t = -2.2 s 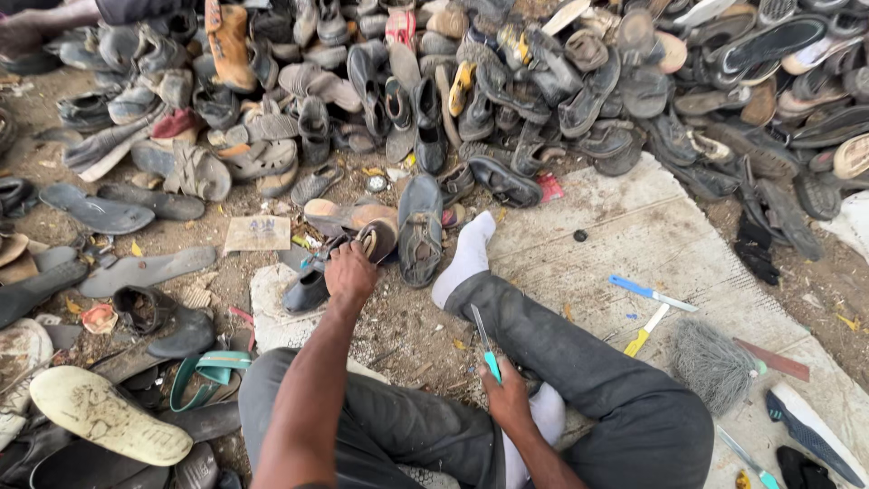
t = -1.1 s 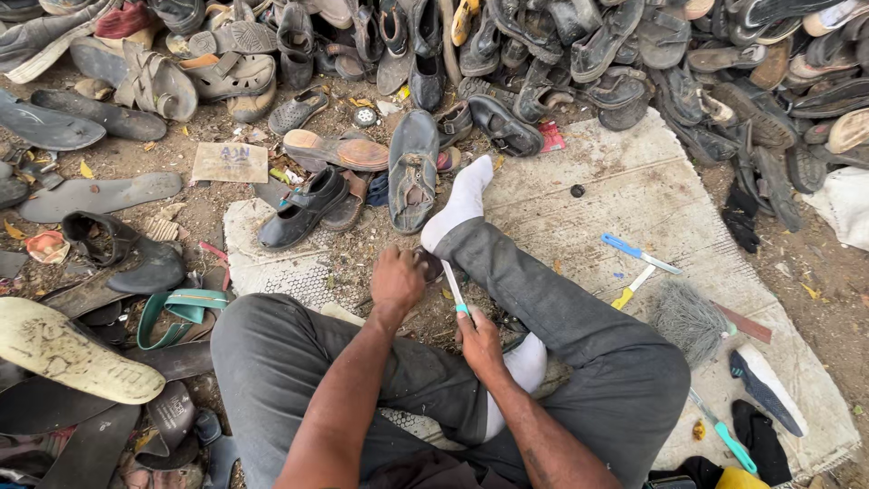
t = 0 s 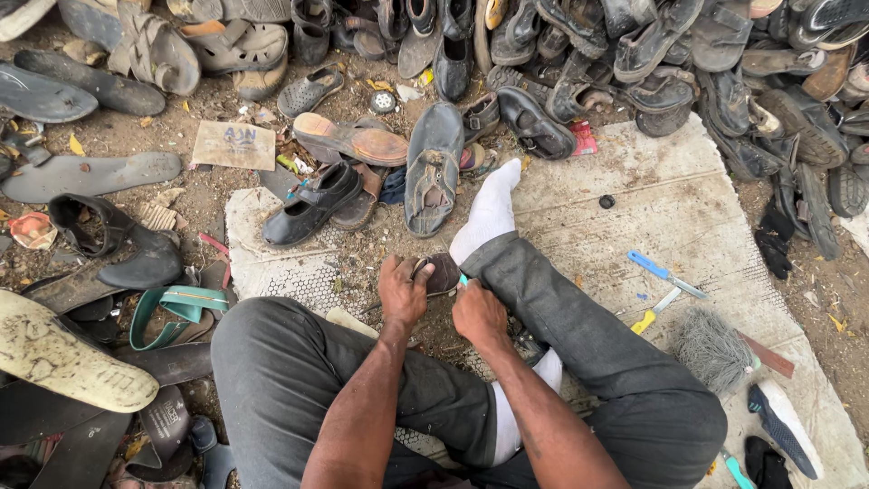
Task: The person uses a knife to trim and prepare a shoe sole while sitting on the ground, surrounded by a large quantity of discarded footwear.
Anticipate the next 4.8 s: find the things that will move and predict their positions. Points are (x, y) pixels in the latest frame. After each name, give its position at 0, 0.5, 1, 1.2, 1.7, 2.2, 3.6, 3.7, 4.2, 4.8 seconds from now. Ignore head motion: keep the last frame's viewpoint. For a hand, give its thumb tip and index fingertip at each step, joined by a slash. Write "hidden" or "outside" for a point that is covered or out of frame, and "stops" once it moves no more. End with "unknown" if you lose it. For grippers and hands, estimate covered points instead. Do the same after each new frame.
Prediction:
teal-handled knife: (463, 278) (468, 304) (461, 317) (453, 306) (451, 325) (433, 321) (477, 332) (480, 334) (464, 341) (459, 349)
small brown shoe: (437, 273) (438, 273) (435, 275) (435, 275) (434, 278) (434, 277) (450, 296) (453, 294) (447, 292) (457, 293)
left hand: (431, 268)/(417, 261) (432, 264)/(414, 259) (428, 266)/(415, 264) (427, 268)/(414, 263) (426, 265)/(411, 258) (426, 266)/(416, 263) (452, 277)/(438, 288) (452, 277)/(445, 289) (446, 270)/(442, 287) (453, 275)/(452, 288)
right hand: (461, 286)/(468, 295) (470, 320)/(474, 330) (463, 320)/(466, 331) (450, 311)/(454, 327) (448, 325)/(451, 339) (429, 334)/(433, 348) (473, 334)/(485, 350) (479, 345)/(478, 357) (464, 360)/(468, 380) (450, 352)/(446, 372)

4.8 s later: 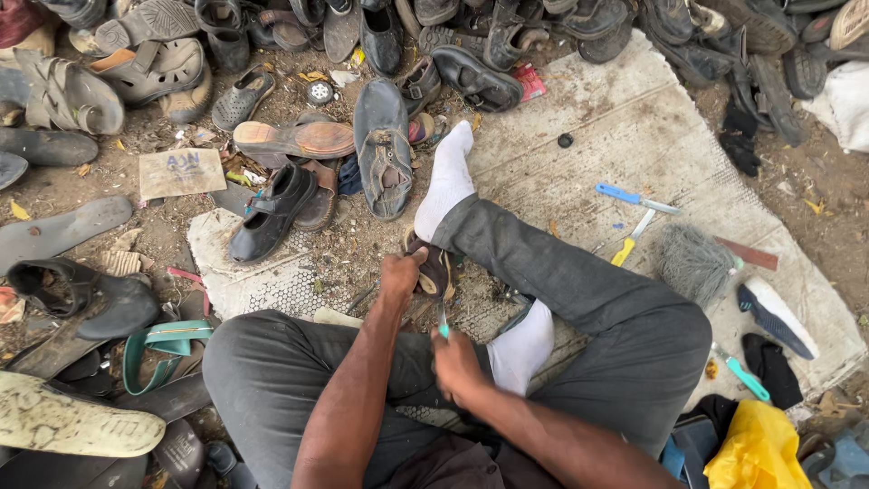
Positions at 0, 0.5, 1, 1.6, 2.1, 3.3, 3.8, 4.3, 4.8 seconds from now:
teal-handled knife: (443, 321) (440, 323) (439, 300) (452, 280) (448, 298) (441, 294) (453, 322) (472, 311) (457, 305)
small brown shoe: (432, 268) (437, 268) (444, 274) (431, 262) (423, 262) (407, 280) (415, 285) (421, 275) (430, 280)
left hand: (424, 251)/(425, 264) (428, 250)/(428, 264) (422, 264)/(442, 241) (440, 270)/(424, 267) (435, 260)/(418, 269) (391, 249)/(399, 251) (395, 256)/(359, 234) (426, 304)/(432, 283) (442, 290)/(437, 285)
right hand: (434, 325)/(436, 344) (428, 336)/(426, 346) (431, 308)/(426, 317) (456, 281)/(463, 287) (449, 306)/(458, 311) (437, 300)/(448, 311) (454, 332)/(455, 343) (476, 330)/(480, 329) (456, 306)/(460, 315)

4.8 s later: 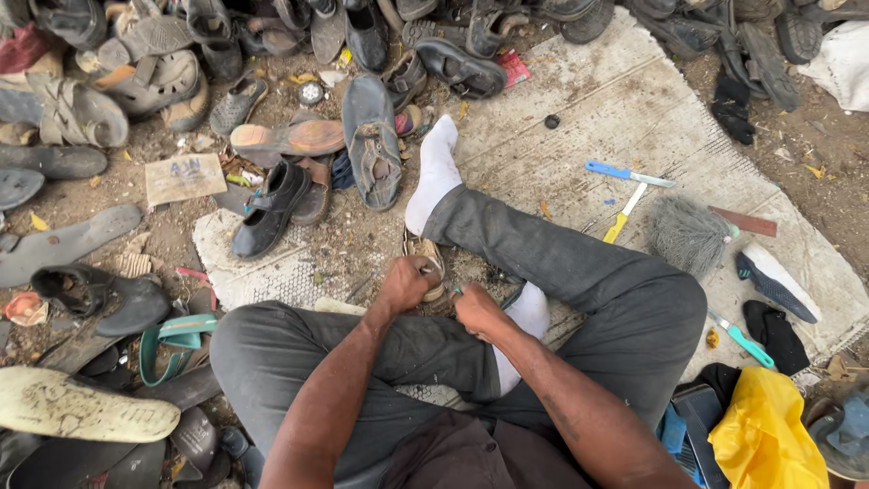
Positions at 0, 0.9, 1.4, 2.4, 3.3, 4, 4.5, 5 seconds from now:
teal-handled knife: (455, 291) (448, 297) (439, 300) (454, 293) (453, 298) (471, 270) (487, 264) outside
small tan shoe sole: hidden hidden hidden (412, 262) (412, 262) (412, 262) (457, 323) outside
left hand: (437, 276)/(433, 272) (444, 264)/(448, 263) (428, 262)/(433, 263) (444, 274)/(438, 275) (403, 234)/(405, 230) (404, 250)/(408, 243) (432, 340)/(423, 335) (405, 186)/(392, 182)
right hand: (453, 292)/(458, 301) (443, 305)/(436, 311) (433, 306)/(429, 311) (461, 305)/(460, 282) (456, 311)/(456, 285) (470, 290)/(478, 276) (463, 292)/(470, 290) (777, 40)/(768, 43)

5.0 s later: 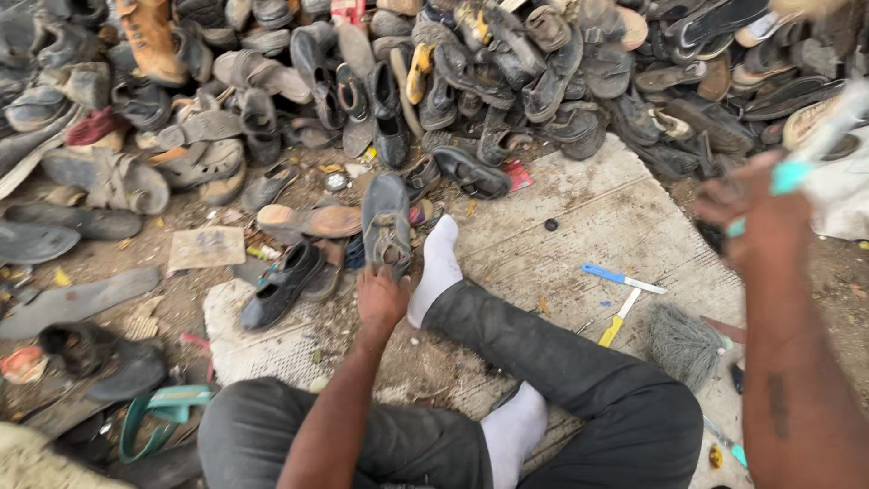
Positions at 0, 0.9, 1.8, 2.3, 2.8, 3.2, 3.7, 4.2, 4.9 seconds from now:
teal-handled knife: (804, 160) (474, 374) (472, 382) (449, 356) (440, 398) (430, 391) (424, 367) (417, 369) (401, 375)
grey lace-up shoe: (386, 228) (405, 321) (380, 327) (380, 335) (391, 345) (388, 335) (379, 334) (376, 324) (375, 324)
left hand: (406, 280)/(394, 274) (389, 355)/(386, 323) (398, 362)/(392, 351) (402, 362)/(400, 355) (414, 372)/(401, 349) (411, 374)/(395, 359) (395, 376)/(387, 353) (388, 352)/(374, 362) (372, 330)/(361, 327)
right hand: (734, 187)/(727, 187) (466, 385)/(483, 396) (465, 394)/(482, 409) (442, 371)/(456, 389) (438, 412)/(453, 426) (431, 410)/(433, 417) (430, 382)/(435, 375) (424, 381)/(427, 372) (412, 393)/(413, 387)

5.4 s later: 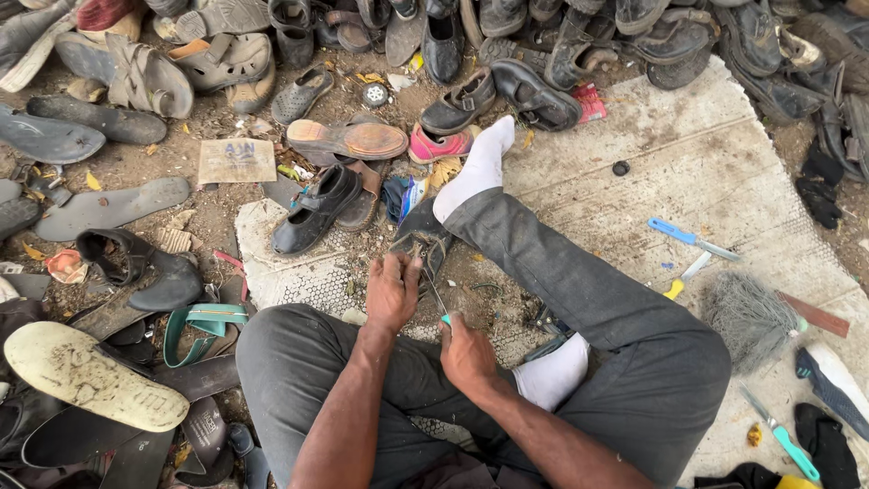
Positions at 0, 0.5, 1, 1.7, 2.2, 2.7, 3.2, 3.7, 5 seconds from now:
teal-handled knife: (443, 311) (439, 306) (435, 311) (435, 320) (446, 312) (439, 320) (448, 336) (463, 345) (526, 351)
grey lace-up shoe: (422, 246) (422, 249) (419, 250) (418, 254) (427, 251) (428, 252) (426, 260) (447, 271) (466, 271)
left hand: (416, 260)/(404, 264) (422, 303)/(414, 287) (419, 304)/(410, 287) (411, 299)/(405, 293) (429, 297)/(413, 294) (426, 286)/(407, 292) (437, 298)/(424, 306) (466, 308)/(460, 317) (511, 290)/(498, 300)
right hand: (441, 327)/(449, 325) (445, 323)/(454, 320) (449, 338)/(452, 329) (436, 346)/(440, 329) (445, 322)/(453, 332) (437, 328)/(443, 335) (444, 338)/(446, 356) (456, 355)/(452, 368) (526, 363)/(524, 353)

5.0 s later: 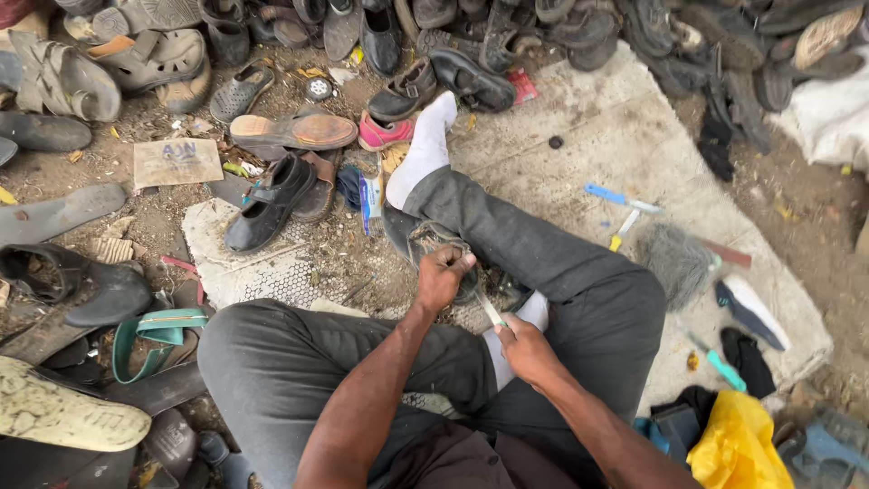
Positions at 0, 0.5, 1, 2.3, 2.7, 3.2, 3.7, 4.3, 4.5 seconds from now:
teal-handled knife: (493, 314) (484, 322) (486, 316) (464, 312) (466, 321) (485, 319) (448, 263) (447, 271) (439, 263)
grey lace-up shoe: (428, 246) (429, 249) (432, 248) (441, 251) (443, 249) (446, 256) (401, 258) (392, 262) (389, 263)
left hand: (473, 258)/(462, 270) (473, 262)/(463, 275) (472, 253)/(461, 268) (461, 242)/(459, 247) (472, 240)/(467, 256) (469, 302)/(465, 275) (436, 270)/(417, 258) (431, 259)/(416, 259) (423, 254)/(411, 257)
right hand: (494, 324)/(491, 316) (483, 331)/(477, 327) (487, 325)/(487, 322) (456, 319)/(452, 321) (458, 325)/(456, 323) (478, 326)/(475, 329) (451, 271)/(455, 265) (445, 278)/(448, 274) (438, 269)/(442, 265)

